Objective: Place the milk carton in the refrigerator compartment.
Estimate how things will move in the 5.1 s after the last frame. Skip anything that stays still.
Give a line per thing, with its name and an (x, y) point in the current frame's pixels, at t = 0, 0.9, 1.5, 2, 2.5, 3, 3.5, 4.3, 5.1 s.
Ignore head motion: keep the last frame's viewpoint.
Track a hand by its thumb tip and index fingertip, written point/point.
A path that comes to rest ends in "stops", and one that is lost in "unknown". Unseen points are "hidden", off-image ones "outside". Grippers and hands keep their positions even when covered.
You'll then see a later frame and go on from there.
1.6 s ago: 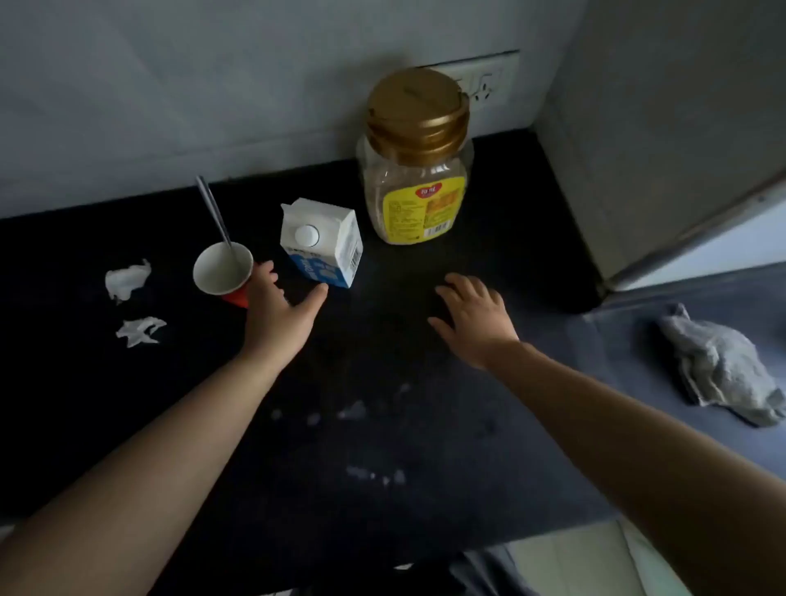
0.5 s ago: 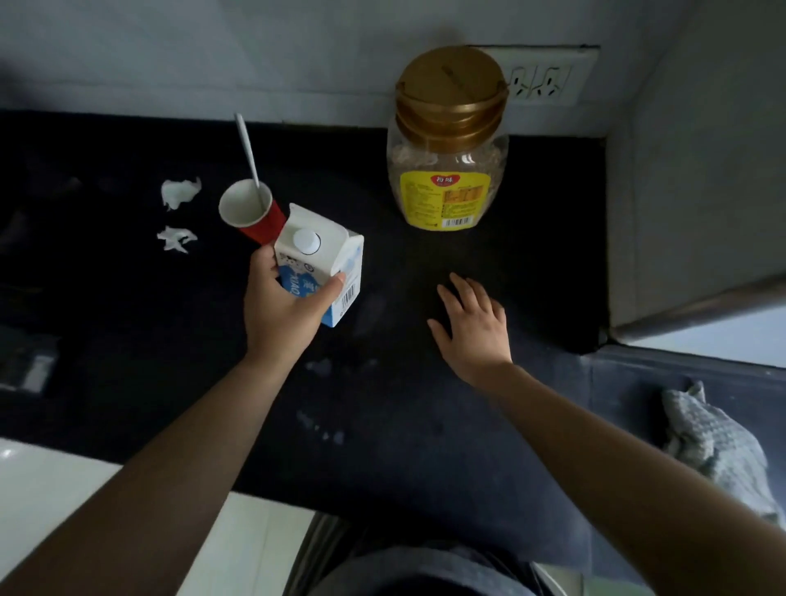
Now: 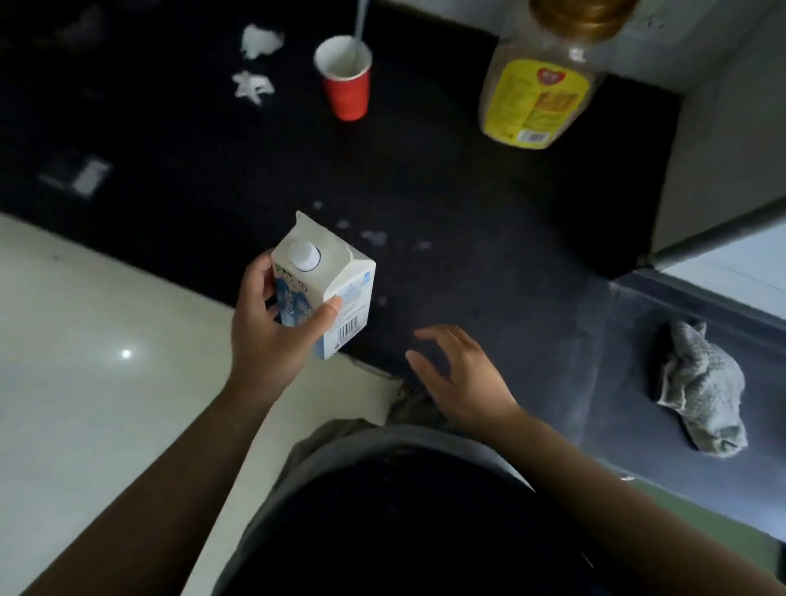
white and blue milk carton: (323, 286) outside outside outside hidden hidden hidden hidden hidden
left hand: (337, 304)/(293, 253) outside outside outside unknown
right hand: (408, 353)/(414, 330) outside outside outside unknown

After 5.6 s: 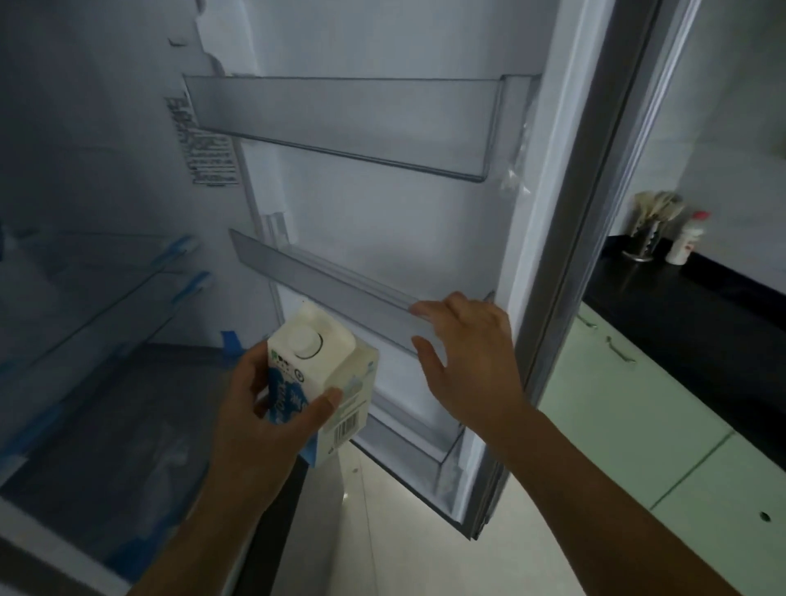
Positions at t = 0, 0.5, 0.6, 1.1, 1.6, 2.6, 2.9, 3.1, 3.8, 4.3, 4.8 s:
white and blue milk carton: (321, 383) (371, 295) (365, 286) (334, 266) (243, 283) outside outside outside outside outside outside
grey upper refrigerator door: (399, 234) (412, 194) (411, 194) (423, 190) (374, 176) (374, 176) (374, 176) (374, 176) (374, 176) (374, 176) (435, 174)
left hand: (331, 408)/(303, 350) (380, 313)/(355, 270) (375, 302)/(350, 263) (349, 278)/(315, 249) (269, 284)/(203, 272) outside outside outside outside (291, 225)/(271, 205) (363, 230)/(356, 233)
right hand: (419, 335)/(415, 306) (443, 276)/(454, 253) (434, 268)/(443, 245) (402, 235)/(405, 233) (274, 252)/(265, 233) (78, 287)/(73, 280) (71, 289)/(69, 280) (72, 289)/(67, 277) (113, 247)/(107, 245) (318, 215)/(310, 198) (424, 232)/(431, 229)

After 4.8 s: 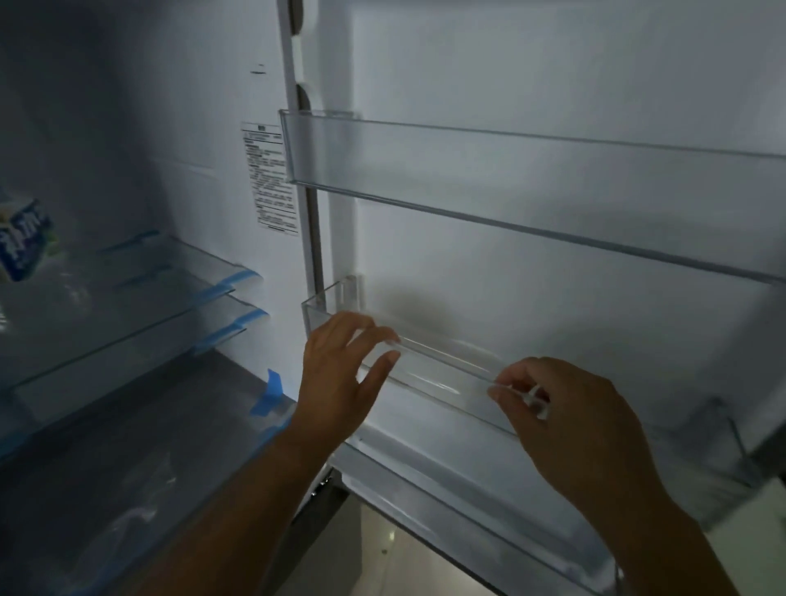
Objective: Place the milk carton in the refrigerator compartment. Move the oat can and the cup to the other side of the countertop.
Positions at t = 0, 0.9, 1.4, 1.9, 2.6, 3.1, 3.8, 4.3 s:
grey upper refrigerator door: (534, 301) (367, 426) (265, 589) outside hidden outside outside outside
left hand: (395, 347)/(394, 341) (320, 579)/(365, 484) outside/(283, 557) outside outside outside unknown
right hand: (485, 390)/(498, 391) outside unknown

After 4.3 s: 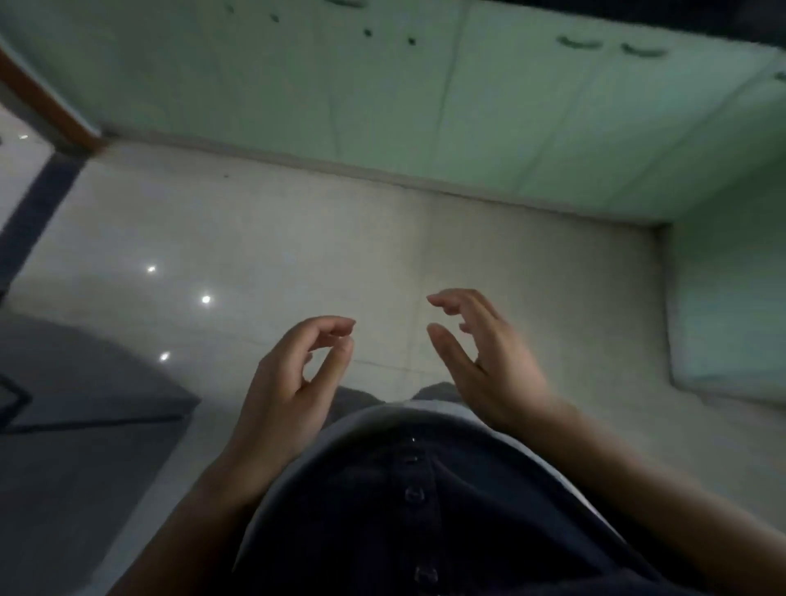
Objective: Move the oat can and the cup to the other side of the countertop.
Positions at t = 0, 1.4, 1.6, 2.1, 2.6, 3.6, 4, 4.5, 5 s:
left hand: (350, 343)/(361, 329) (746, 10)/(741, 21) outside outside outside outside outside outside outside
right hand: (434, 323)/(428, 298) outside outside outside outside outside outside outside outside

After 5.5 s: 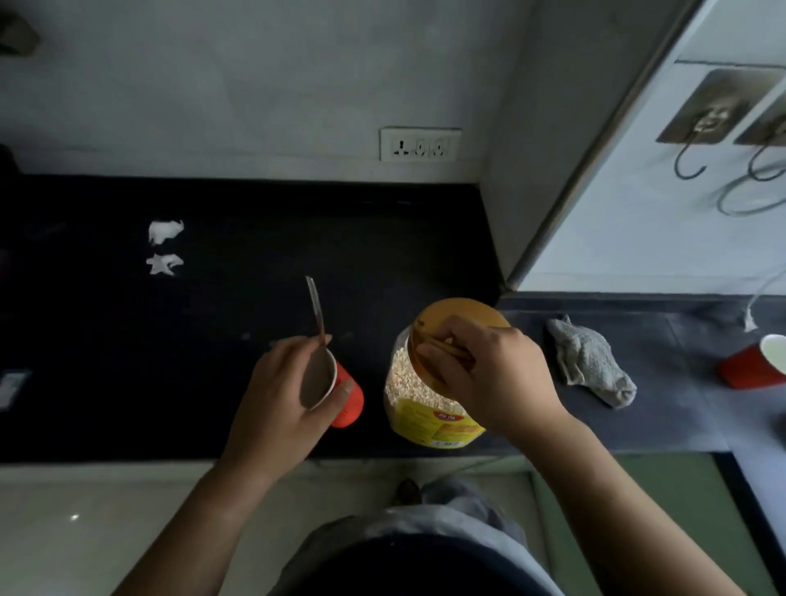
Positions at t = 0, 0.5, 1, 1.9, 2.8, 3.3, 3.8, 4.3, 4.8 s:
oat jar with gold lid and yellow label: (440, 379) outside outside outside outside outside outside outside outside
red paper cup: (329, 387) outside outside outside outside outside outside outside outside
metal spoon: (318, 315) outside outside outside outside outside outside outside outside
left hand: (348, 382)/(332, 337) outside outside outside outside outside outside outside outside
right hand: (423, 347)/(438, 348) outside outside outside outside outside outside outside outside

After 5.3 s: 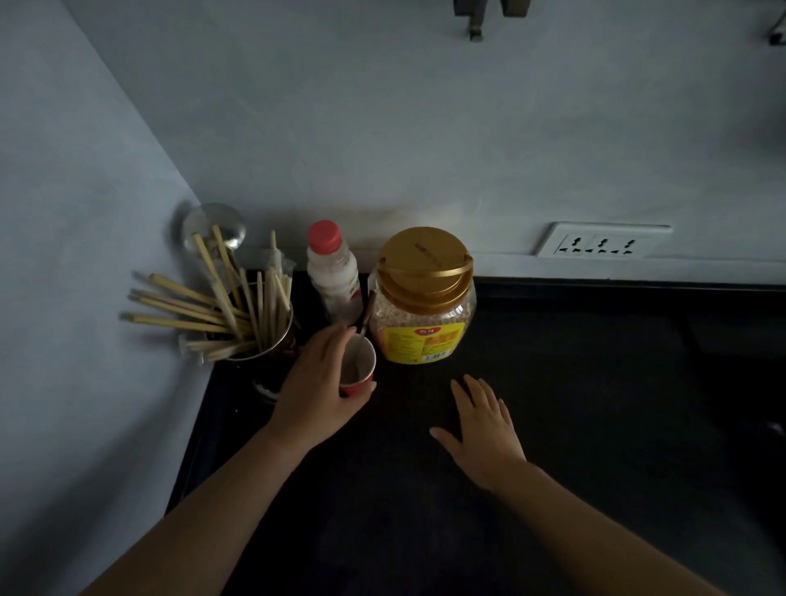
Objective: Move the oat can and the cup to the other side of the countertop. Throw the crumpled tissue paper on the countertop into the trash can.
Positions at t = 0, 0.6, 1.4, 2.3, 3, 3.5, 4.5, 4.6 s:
red paper cup: (355, 366) (337, 388) (337, 388) (337, 388) (337, 388) (337, 388) hidden hidden
metal spoon: (366, 322) (319, 355) (319, 355) (274, 271) (258, 338) hidden hidden hidden
left hand: (373, 384)/(354, 329) (297, 465)/(290, 425) (296, 465)/(291, 426) (296, 465)/(291, 427) (297, 466)/(291, 428) (298, 461)/(293, 442) unknown
right hand: (430, 425)/(453, 374) (344, 398)/(348, 371) (353, 372)/(373, 351) (293, 258)/(291, 249) (269, 335)/(268, 316) (389, 446)/(397, 433) unknown

